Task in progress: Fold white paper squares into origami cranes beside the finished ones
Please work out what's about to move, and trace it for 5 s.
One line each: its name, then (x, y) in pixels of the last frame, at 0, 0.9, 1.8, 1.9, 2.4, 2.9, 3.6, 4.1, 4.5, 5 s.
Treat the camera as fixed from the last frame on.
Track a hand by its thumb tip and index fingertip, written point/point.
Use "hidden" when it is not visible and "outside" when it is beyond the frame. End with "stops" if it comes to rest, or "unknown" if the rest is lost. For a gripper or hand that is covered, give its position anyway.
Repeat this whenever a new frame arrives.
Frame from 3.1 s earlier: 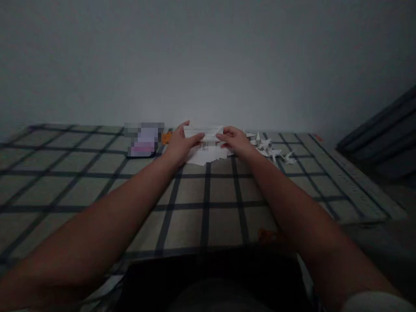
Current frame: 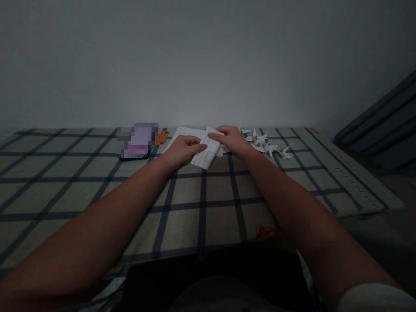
white printed paper square: (207, 148) (204, 139) (207, 141) (208, 141) (205, 136) (204, 136) (204, 135) (202, 134) (201, 137) (197, 137)
left hand: (208, 146)/(205, 149) (204, 138)/(200, 145) (208, 143)/(204, 148) (208, 144)/(204, 150) (204, 136)/(201, 142) (204, 137)/(200, 142) (206, 139)/(199, 145) (204, 138)/(197, 145) (207, 140)/(206, 140) (203, 135)/(202, 136)
right hand: (208, 135)/(210, 140) (208, 131)/(211, 139) (216, 124)/(220, 133) (217, 123)/(221, 132) (208, 135)/(214, 142) (208, 134)/(214, 142) (208, 133)/(213, 142) (207, 136)/(210, 143) (207, 138)/(210, 144) (207, 139)/(208, 142)

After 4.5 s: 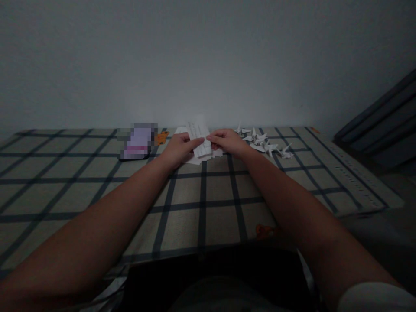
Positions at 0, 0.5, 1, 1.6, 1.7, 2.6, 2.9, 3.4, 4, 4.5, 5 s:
white printed paper square: (200, 137) (196, 136) (194, 132) (201, 136) (202, 137) (200, 136) (202, 138) (201, 141) (202, 142) (201, 146) (198, 142)
left hand: (206, 139)/(205, 139) (202, 135)/(201, 135) (199, 132)/(197, 133) (203, 137)/(202, 137) (202, 137)/(203, 136) (202, 137)/(197, 125) (205, 140)/(201, 130) (201, 134)/(196, 143) (200, 132)/(198, 136) (202, 138)/(200, 139) (198, 134)/(196, 136)
right hand: (206, 138)/(210, 144) (206, 138)/(207, 141) (206, 141)/(209, 141) (207, 137)/(211, 139) (209, 136)/(210, 133) (208, 131)/(203, 129) (207, 135)/(209, 139) (207, 135)/(210, 142) (207, 136)/(210, 141) (203, 138)/(204, 139) (210, 130)/(210, 133)

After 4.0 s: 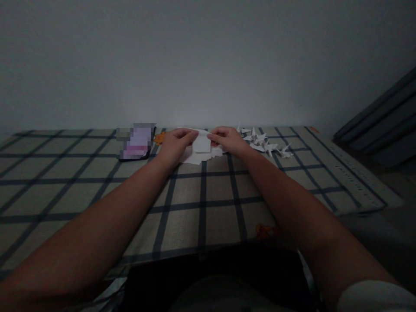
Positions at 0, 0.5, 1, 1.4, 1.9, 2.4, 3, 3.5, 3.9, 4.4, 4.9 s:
white printed paper square: (202, 142) (200, 145) (198, 141) (202, 142) (206, 142) (209, 142) (211, 141) (204, 147) (202, 144) (200, 142) (200, 140)
left hand: (199, 132)/(198, 136) (202, 138)/(200, 139) (198, 134)/(195, 136) (199, 133)/(198, 135) (201, 135)/(202, 137) (205, 140)/(204, 143) (200, 136)/(199, 139) (201, 139)/(200, 142) (198, 135)/(196, 140) (194, 132)/(195, 136) (193, 130)/(193, 135)
right hand: (206, 136)/(210, 141) (202, 138)/(204, 138) (210, 130)/(210, 133) (207, 135)/(208, 138) (207, 133)/(210, 136) (206, 133)/(208, 134) (211, 129)/(214, 131) (205, 138)/(207, 140) (207, 135)/(210, 137) (209, 133)/(212, 137) (209, 132)/(213, 135)

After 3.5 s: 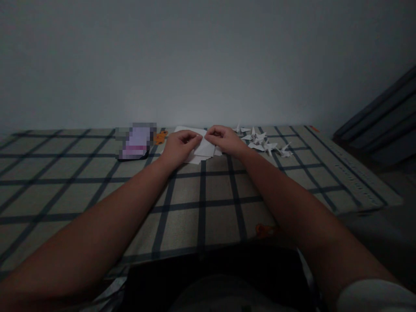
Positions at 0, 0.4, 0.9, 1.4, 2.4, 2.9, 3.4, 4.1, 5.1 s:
white printed paper square: (205, 146) (202, 144) (200, 141) (200, 140) (199, 139) (199, 139) (206, 133) (209, 133) (205, 134)
left hand: (201, 139)/(200, 142) (198, 135)/(196, 139) (194, 131)/(195, 136) (193, 130)/(193, 134) (193, 128)/(194, 135) (195, 130)/(195, 134) (194, 130)/(196, 139) (202, 135)/(201, 140) (203, 133)/(202, 140)
right hand: (205, 137)/(207, 140) (208, 135)/(210, 137) (209, 133)/(212, 136) (209, 131)/(213, 135) (208, 138)/(202, 130) (208, 136)/(202, 131) (209, 131)/(214, 137) (211, 128)/(212, 134) (205, 135)/(203, 138)

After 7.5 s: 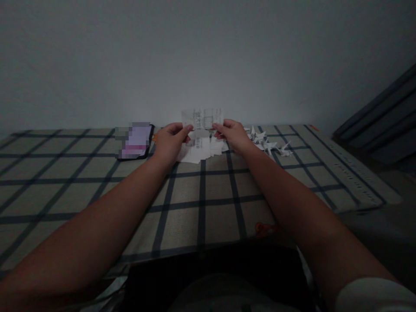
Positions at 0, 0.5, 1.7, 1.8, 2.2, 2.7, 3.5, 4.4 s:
left hand: (193, 127)/(189, 132) (201, 132)/(198, 135) (201, 130)/(198, 135) (200, 129)/(197, 135) (195, 126)/(194, 132) (202, 135)/(197, 139) stops
right hand: (211, 124)/(214, 130) (208, 130)/(214, 131) (206, 131)/(209, 134) (207, 129)/(209, 134) (208, 125)/(210, 133) (206, 127)/(213, 131) (203, 133)/(207, 136) (203, 132)/(208, 134)

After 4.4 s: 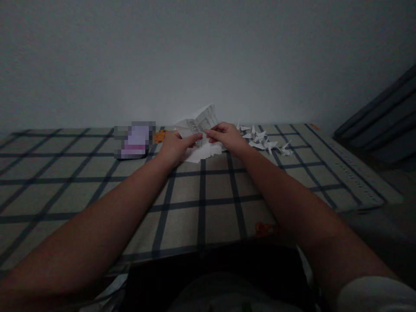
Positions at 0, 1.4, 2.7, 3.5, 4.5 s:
white printed paper square: (198, 124) (201, 131) (202, 136) (201, 139) (203, 131)
left hand: (202, 135)/(198, 138) (197, 135)/(196, 130) (197, 131)/(200, 132) (203, 140)/(202, 126) (207, 142)/(195, 115)

